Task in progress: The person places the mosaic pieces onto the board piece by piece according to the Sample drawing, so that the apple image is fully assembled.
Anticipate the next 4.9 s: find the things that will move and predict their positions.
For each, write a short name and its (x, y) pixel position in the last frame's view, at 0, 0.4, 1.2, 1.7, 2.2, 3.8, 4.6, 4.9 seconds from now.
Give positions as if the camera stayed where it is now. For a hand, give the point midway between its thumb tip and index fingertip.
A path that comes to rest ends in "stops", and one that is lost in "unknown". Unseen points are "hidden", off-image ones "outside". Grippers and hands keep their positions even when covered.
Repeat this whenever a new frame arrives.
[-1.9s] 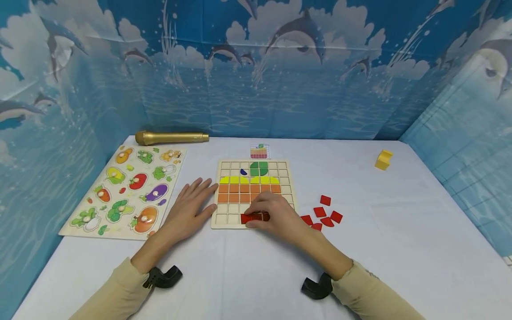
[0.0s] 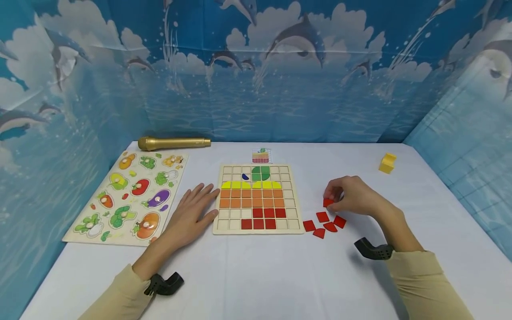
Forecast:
red square tile: (328, 202) (314, 198) (260, 210) (251, 210) (246, 212) stops
right hand: (334, 205) (322, 202) (265, 212) (256, 213) (254, 214) (269, 215) (313, 222) (313, 220)

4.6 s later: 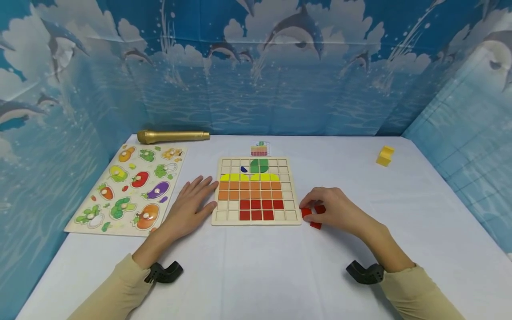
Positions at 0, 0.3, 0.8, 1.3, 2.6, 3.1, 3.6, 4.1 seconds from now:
red square tile: (306, 212) (307, 212) (269, 207) (233, 212) stops
right hand: (310, 214) (310, 212) (272, 208) (237, 214) (287, 201) (326, 207) stops

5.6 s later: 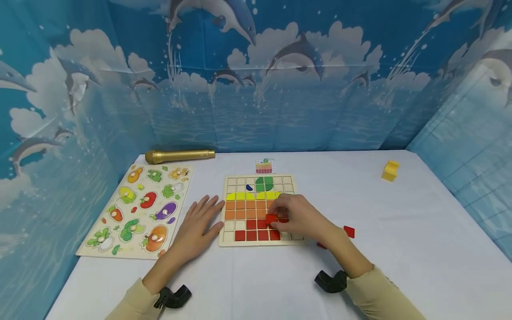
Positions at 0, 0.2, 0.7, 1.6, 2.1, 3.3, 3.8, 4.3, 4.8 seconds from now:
red square tile: (272, 219) (252, 222) (241, 222) stops
red square tile: (349, 231) (349, 231) (349, 231) (349, 231) (349, 231) (347, 227) (311, 217) (254, 221) (230, 223)
right hand: (277, 221) (259, 224) (247, 225) (249, 228) (280, 218) (350, 229) (316, 219) (258, 221) (233, 224)

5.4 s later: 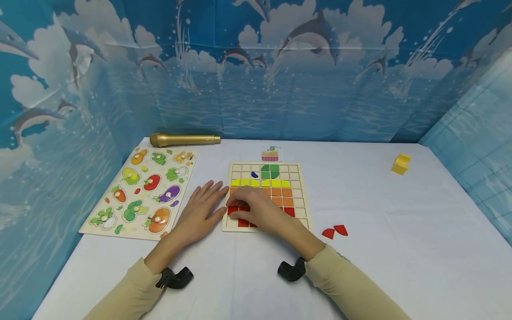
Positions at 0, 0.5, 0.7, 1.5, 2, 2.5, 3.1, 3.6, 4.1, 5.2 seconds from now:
red quarter-circle tile: (341, 229) (341, 229) (340, 229) (339, 226) (340, 221) (336, 220) (315, 209) (257, 209) (231, 220) (232, 219)
right hand: (236, 212) (264, 209) (285, 208) (341, 228) (347, 224) (345, 222) (324, 211) (266, 208) (239, 217) (237, 219)

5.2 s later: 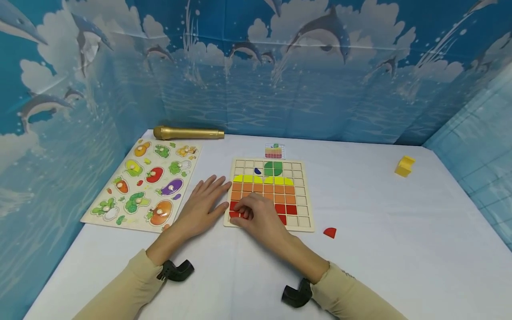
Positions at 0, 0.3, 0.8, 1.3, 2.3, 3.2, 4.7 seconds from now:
red quarter-circle tile: (330, 232) (330, 232) (330, 232) (330, 232) (328, 229) (296, 218) (292, 220)
right hand: (240, 216) (244, 217) (299, 217) (330, 231) (334, 232) (307, 217) (266, 172)

